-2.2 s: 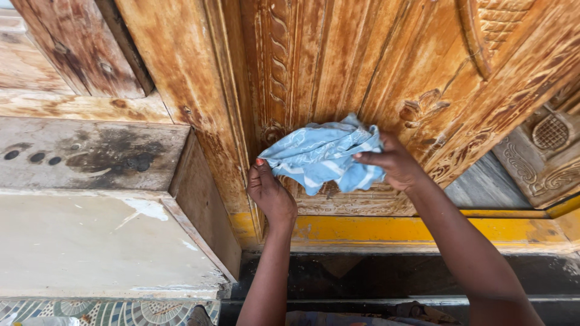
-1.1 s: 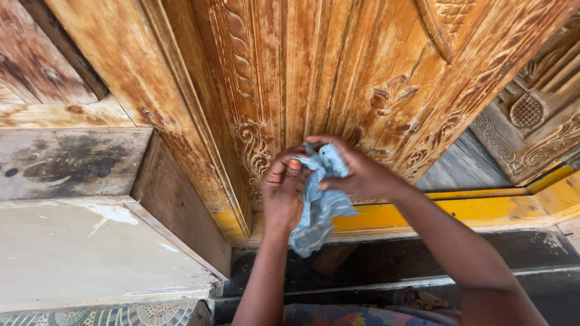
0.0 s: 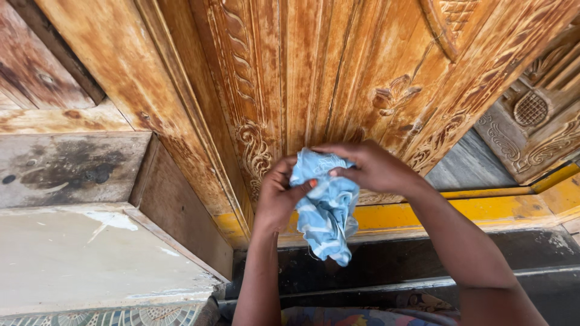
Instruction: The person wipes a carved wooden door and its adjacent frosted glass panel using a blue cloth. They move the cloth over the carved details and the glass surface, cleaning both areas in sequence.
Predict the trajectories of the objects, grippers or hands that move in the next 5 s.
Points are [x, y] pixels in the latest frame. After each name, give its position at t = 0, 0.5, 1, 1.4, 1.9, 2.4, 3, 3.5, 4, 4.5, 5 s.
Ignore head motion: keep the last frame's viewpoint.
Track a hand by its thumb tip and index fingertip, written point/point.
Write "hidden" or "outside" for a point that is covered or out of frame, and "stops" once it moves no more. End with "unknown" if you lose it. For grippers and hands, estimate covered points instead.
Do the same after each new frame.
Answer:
blue patterned cloth: [324, 201] [317, 199] [336, 125] [329, 100] [334, 102] outside outside [458, 109] [476, 141] hidden hidden
left hand: [315, 180]/[312, 161] [302, 174]/[299, 164] [296, 175]/[263, 140] [315, 171]/[306, 136] [311, 164]/[297, 131] [307, 166]/[293, 137] [288, 141]/[277, 117] [271, 126]/[253, 104] [257, 101]/[243, 49] outside unknown
right hand: [335, 180]/[319, 155] [311, 198]/[302, 150] [315, 133]/[330, 103] [303, 103]/[318, 71] [302, 106]/[318, 77] outside outside [483, 68]/[483, 65] [484, 98]/[483, 90] unknown

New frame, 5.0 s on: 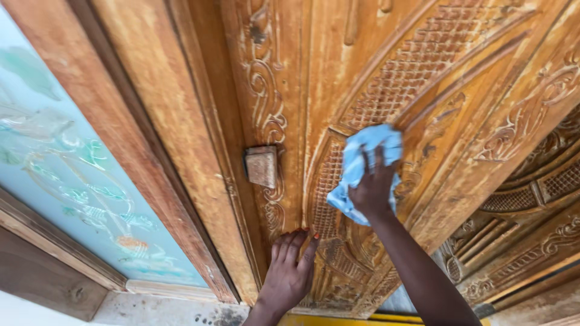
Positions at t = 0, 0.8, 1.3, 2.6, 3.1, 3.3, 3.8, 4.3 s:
blue patterned cloth: [364, 168] [333, 101] [348, 111] [487, 5] [439, 63] [404, 101] [441, 55] [479, 31]
left hand: [309, 260]/[316, 234] [301, 114]/[316, 62] [303, 116]/[317, 73] [465, 18]/outside [408, 71]/[435, 37] [371, 113]/[395, 83] [414, 55]/[435, 23] [461, 25]/outside
right hand: [347, 175]/[361, 148] [313, 112]/[306, 91] [319, 125]/[312, 117] outside [409, 91]/[443, 52] [395, 116]/[398, 94] [440, 63]/[436, 43] [490, 26]/[487, 3]

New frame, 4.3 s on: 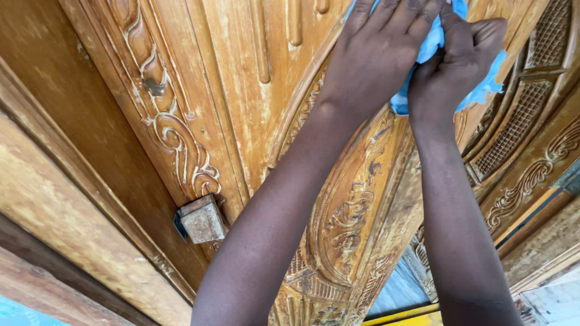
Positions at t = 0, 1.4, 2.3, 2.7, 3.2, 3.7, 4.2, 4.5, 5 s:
blue patterned cloth: [430, 47] [275, 175] [317, 198] [387, 117] [431, 72] [351, 173] [342, 187] [408, 101] [441, 80]
left hand: [408, 40]/outside [241, 201]/[239, 168] [288, 213]/[308, 189] [357, 131]/[378, 96] [403, 83]/[419, 41] [319, 192]/[334, 166] [307, 204]/[330, 185] [375, 120]/[392, 90] [402, 100]/[412, 71]
right hand: [444, 36]/[440, 7] [260, 187]/[250, 176] [319, 196]/[314, 186] [386, 108]/[381, 100] [428, 73]/[429, 47] [345, 176]/[339, 165] [341, 185]/[335, 176] [408, 103]/[408, 83] [422, 86]/[430, 59]

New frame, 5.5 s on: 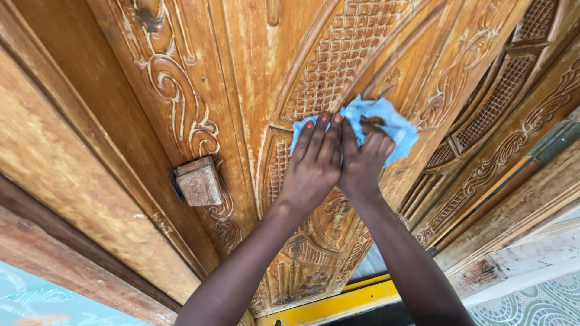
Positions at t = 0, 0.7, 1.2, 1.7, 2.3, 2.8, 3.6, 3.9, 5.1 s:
blue patterned cloth: [355, 129] [318, 220] [321, 234] [366, 134] [336, 211] [385, 133] [364, 210] [346, 235] [388, 196]
left hand: [328, 150]/[334, 132] [300, 234]/[307, 223] [300, 246]/[315, 235] [344, 144]/[356, 119] [322, 223]/[332, 205] [362, 144]/[383, 118] [353, 219]/[362, 201] [339, 244]/[349, 228] [367, 213]/[377, 191]
right hand: [342, 134]/[346, 118] [314, 229]/[315, 213] [323, 244]/[320, 230] [363, 134]/[371, 117] [338, 216]/[340, 204] [389, 124]/[392, 114] [363, 212]/[366, 199] [351, 243]/[352, 228] [385, 204]/[387, 188]

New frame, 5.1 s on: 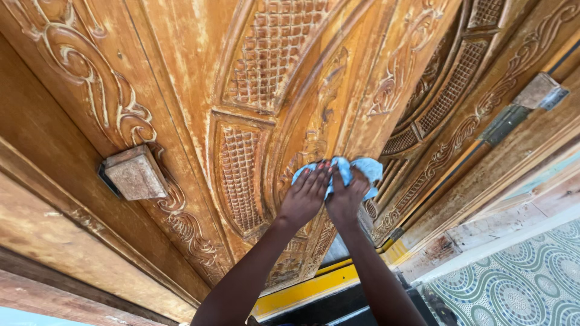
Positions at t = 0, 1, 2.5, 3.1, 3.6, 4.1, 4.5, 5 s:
blue patterned cloth: [337, 175] [352, 120] [278, 223] [218, 222] [218, 182] [226, 234] [245, 143] [252, 208]
left hand: [318, 193]/[327, 171] [333, 131]/[343, 102] [272, 237]/[282, 221] [202, 246]/[202, 222] [193, 220]/[172, 200] [213, 257]/[201, 241] [238, 156]/[234, 131] [253, 227]/[249, 204]
right hand: [335, 184]/[335, 167] [348, 109]/[353, 96] [267, 232]/[289, 218] [203, 225]/[203, 214] [196, 199]/[172, 190] [224, 248]/[205, 239] [253, 145]/[250, 130] [252, 227]/[256, 203]

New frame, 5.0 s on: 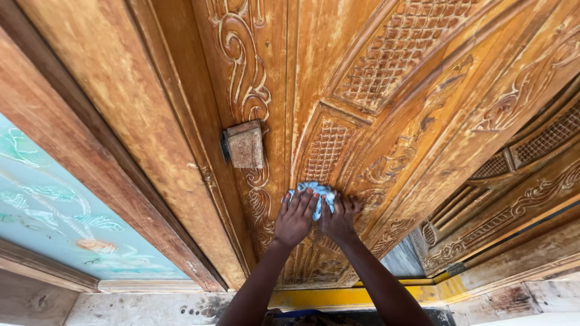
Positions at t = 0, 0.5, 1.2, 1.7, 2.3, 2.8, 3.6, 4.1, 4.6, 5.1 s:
blue patterned cloth: [317, 197] [331, 151] [327, 160] [314, 210] [334, 146] [313, 217] [323, 217] [415, 99] [376, 165] [373, 199]
left hand: [313, 215]/[315, 193] [309, 157]/[333, 136] [312, 172]/[323, 154] [303, 221]/[312, 205] [320, 150]/[332, 130] [305, 228]/[310, 212] [323, 233]/[319, 199] [382, 136]/[401, 106] [348, 178]/[362, 157] [357, 206]/[378, 177]
right hand: [313, 214]/[323, 194] [337, 144]/[337, 142] [323, 163]/[330, 156] [316, 215]/[317, 211] [327, 140]/[336, 133] [316, 223]/[316, 217] [324, 236]/[324, 207] [397, 128]/[413, 102] [361, 173]/[372, 159] [366, 193]/[361, 176]

